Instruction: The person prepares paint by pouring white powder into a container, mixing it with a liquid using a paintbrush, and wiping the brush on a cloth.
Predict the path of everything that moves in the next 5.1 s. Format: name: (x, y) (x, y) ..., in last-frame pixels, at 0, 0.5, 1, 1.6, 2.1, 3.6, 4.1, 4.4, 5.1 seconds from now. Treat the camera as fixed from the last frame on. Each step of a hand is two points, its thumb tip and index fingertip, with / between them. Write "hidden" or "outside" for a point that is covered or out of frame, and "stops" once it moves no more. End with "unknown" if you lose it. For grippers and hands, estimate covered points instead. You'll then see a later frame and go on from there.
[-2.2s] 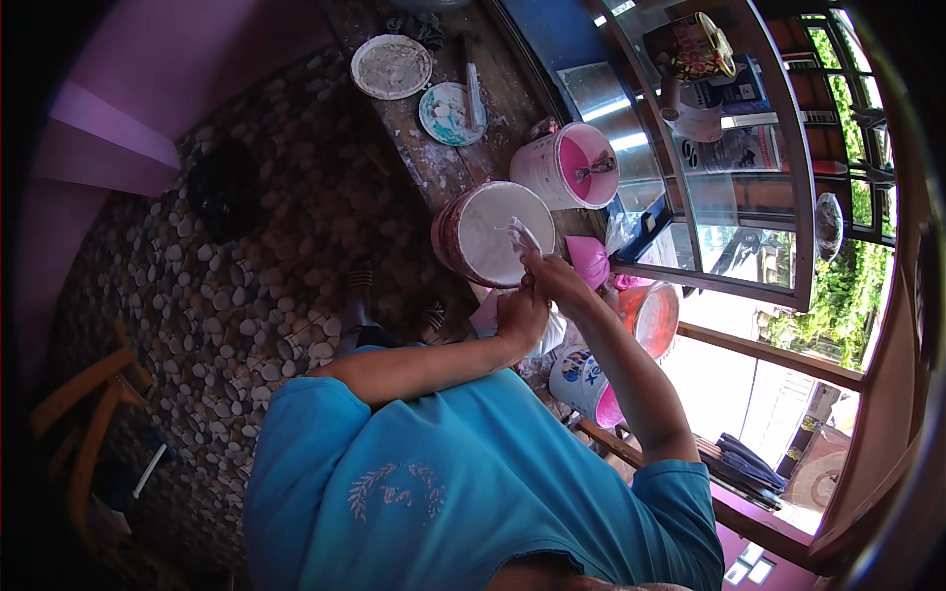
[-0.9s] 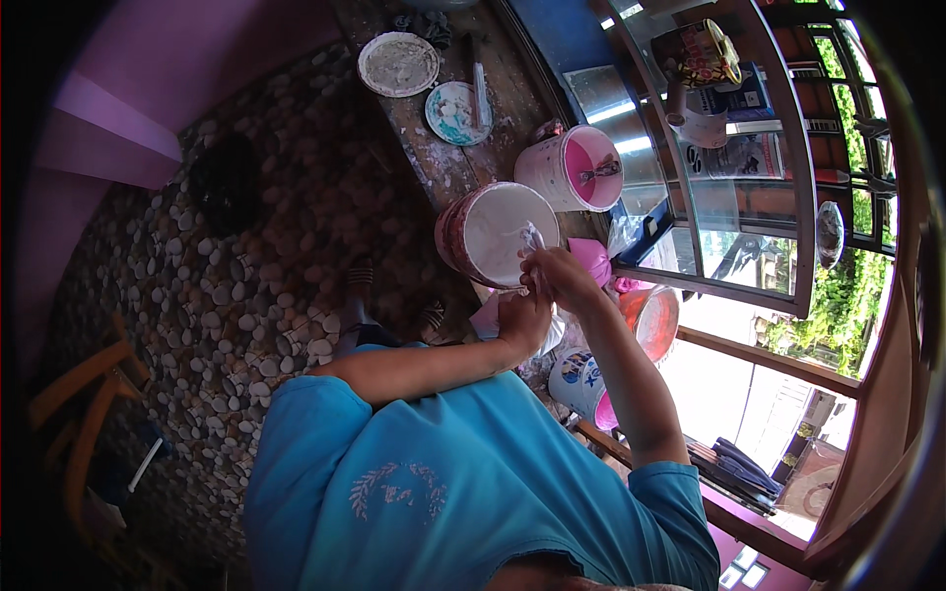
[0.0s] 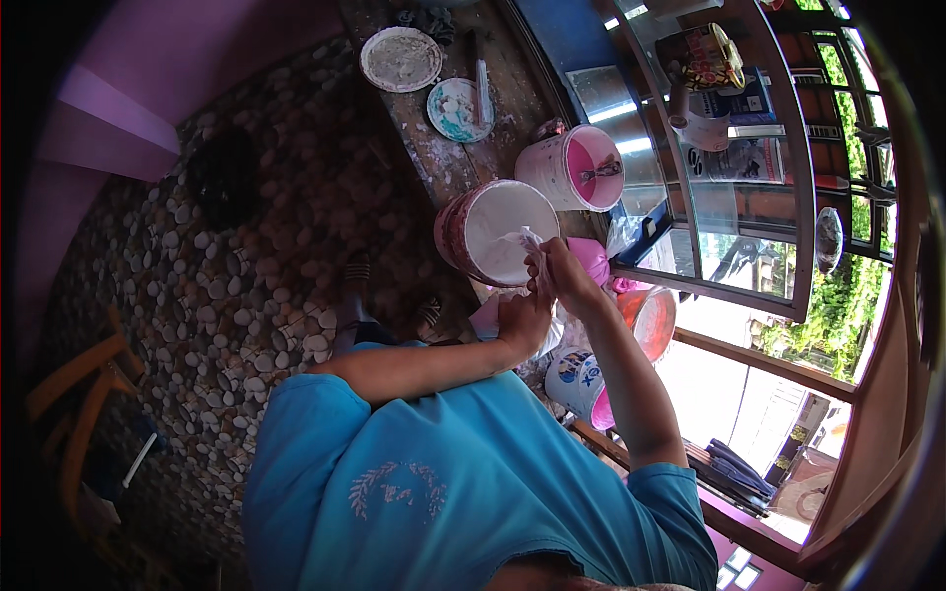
right hand: (544, 246)/(528, 260) (537, 248)/(529, 261) (541, 247)/(542, 244) stops

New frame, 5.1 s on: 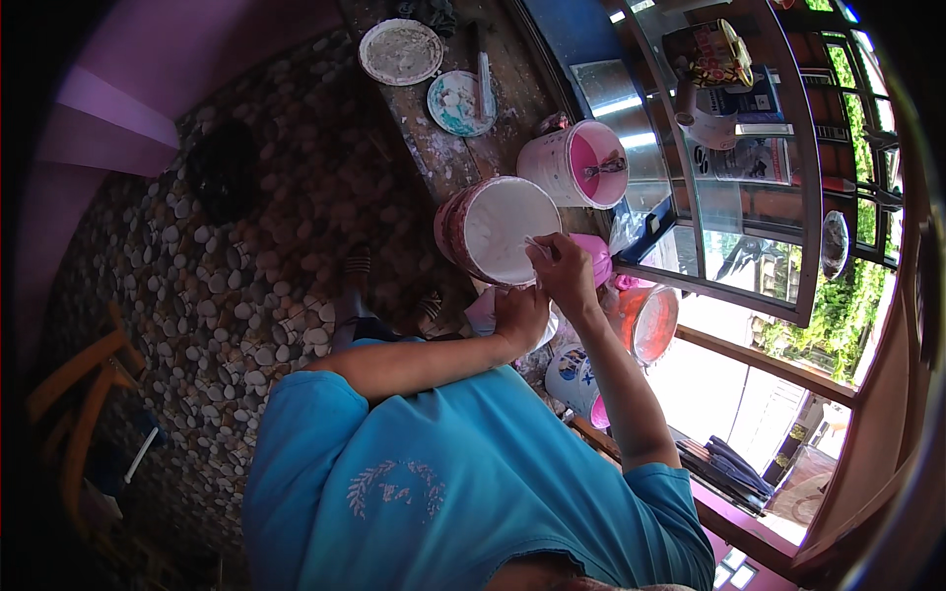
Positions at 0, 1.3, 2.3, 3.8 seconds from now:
white plastic bag: (547, 328) (544, 326) (543, 327) (523, 333)
left hand: (544, 287)/(543, 304) (544, 285)/(539, 303) (537, 297)/(534, 299) (514, 282)/(515, 289)

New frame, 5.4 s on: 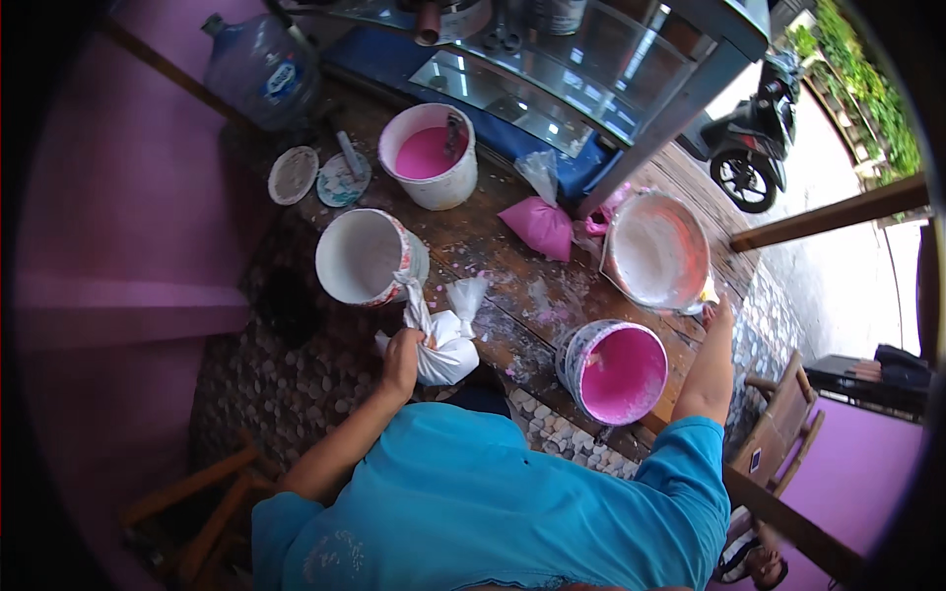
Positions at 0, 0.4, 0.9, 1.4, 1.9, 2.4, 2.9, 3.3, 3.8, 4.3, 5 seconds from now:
white plastic bag: (445, 346) (455, 334) (477, 325) (477, 325) (465, 323) (464, 320) (467, 317) (481, 297) (493, 283) (489, 284) (483, 300)
wooden-handled paintbrush: (708, 294) (722, 290) (739, 284) (643, 249) (498, 225) (505, 214) (499, 201) (570, 195) (617, 262) (613, 289) (713, 320)
left hand: (407, 335)/(422, 347) (434, 319)/(442, 334) (478, 313)/(470, 310) (488, 331)/(482, 317) (480, 325)/(478, 314) (480, 321)/(478, 314) (483, 314)/(478, 310) (495, 283)/(491, 288) (503, 273)/(490, 281) (499, 276)/(478, 266) (475, 281)/(464, 268)
right hand: (720, 285)/(709, 301) (718, 283)/(713, 292) (752, 286)/(752, 299) (668, 243)/(669, 231) (513, 199)/(511, 197) (516, 185)/(515, 188) (514, 179)/(512, 184) (608, 193)/(603, 190) (654, 279)/(643, 271) (648, 306)/(637, 303) (732, 344)/(723, 342)

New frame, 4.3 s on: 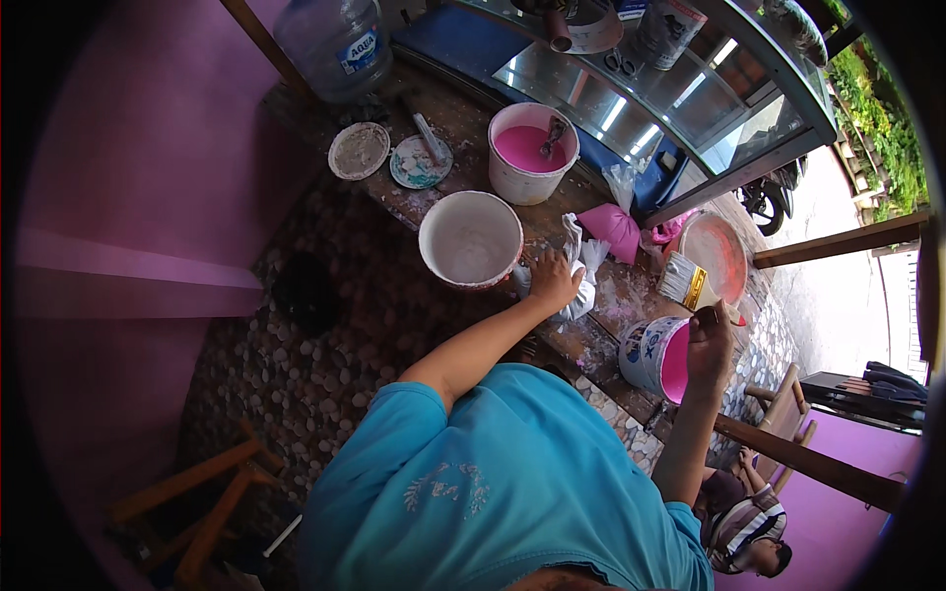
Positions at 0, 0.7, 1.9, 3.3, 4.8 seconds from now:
white plastic bag: (578, 278) (558, 290) (557, 287) stops
wooden-handled paintbrush: (698, 290) (760, 323) (756, 313) (546, 227) (429, 227)
putty knife: (652, 417) (652, 417) (652, 417) (660, 412) (586, 261)
left hand: (582, 271)/(560, 260) (560, 274)/(551, 260) (575, 289)/(569, 263) (505, 193)/(503, 192) (378, 241)/(388, 236)
right hand: (723, 305)/(715, 303) (773, 343)/(767, 341) (771, 328)/(764, 324) (650, 413)/(660, 418) (606, 312)/(607, 311)

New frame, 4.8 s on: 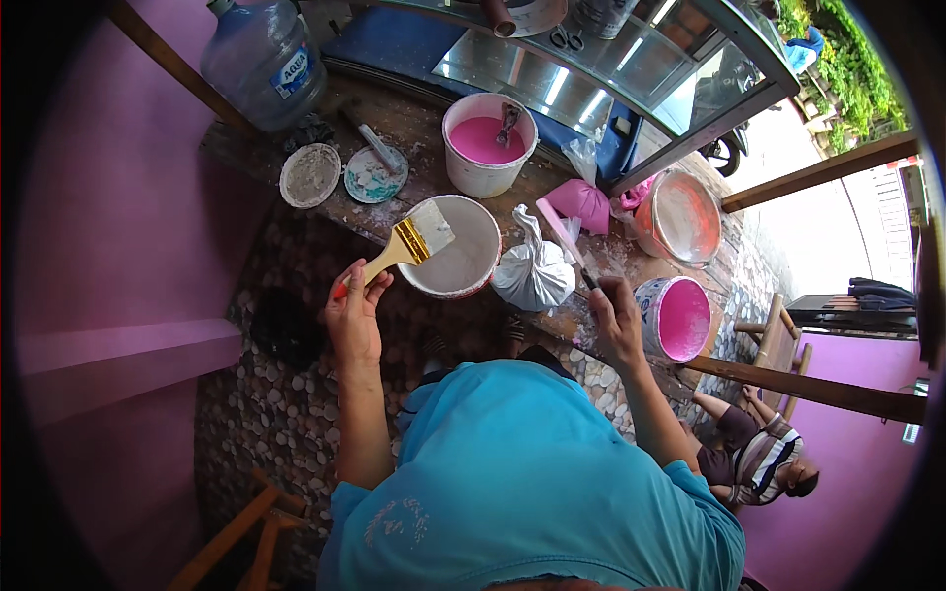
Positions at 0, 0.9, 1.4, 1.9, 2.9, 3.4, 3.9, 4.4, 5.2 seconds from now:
white bucket with red label: (451, 248) (451, 248) (451, 248) (451, 248) (451, 248) (450, 244) (453, 247) (438, 270) (433, 544)
wooden-handled paintbrush: (404, 244) (424, 257) (427, 267) (414, 259) (391, 243) (390, 225) (394, 227) (370, 263) (422, 567)
putty knife: (571, 247) (557, 260) (559, 254) (565, 248) (573, 260) (560, 254) (569, 293) (571, 286) (385, 429)
left hand: (355, 270)/(364, 261) (396, 296)/(404, 281) (402, 307)/(418, 288) (396, 294)/(410, 294) (410, 261)/(396, 264) (408, 255)/(395, 261) (412, 258)/(397, 264) (399, 294)/(390, 303) (447, 556)/(451, 560)
right hand: (599, 292)/(598, 290) (566, 283)/(568, 292) (560, 281)/(561, 289) (562, 283)/(563, 293) (558, 283)/(560, 292) (553, 289)/(553, 299) (559, 323)/(561, 333) (569, 317)/(572, 324) (420, 428)/(430, 421)

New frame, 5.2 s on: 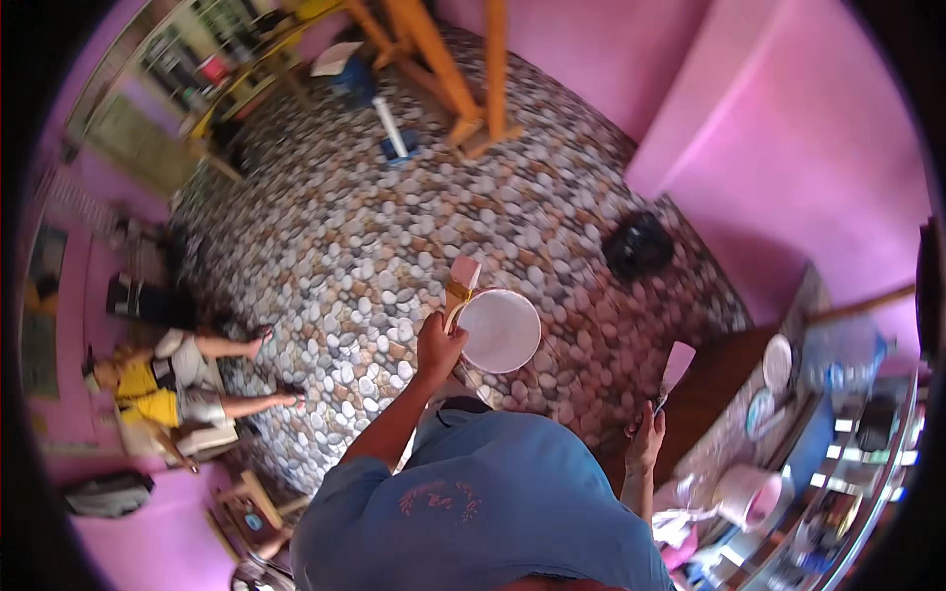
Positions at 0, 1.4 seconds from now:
white bucket with red label: (497, 331) (225, 252)
wooden-handled paintbrush: (458, 291) (191, 279)
putty knife: (671, 378) (340, 112)
left hand: (461, 330)/(449, 328) (208, 274)/(206, 281)
right hand: (649, 403)/(647, 411) (342, 128)/(352, 131)

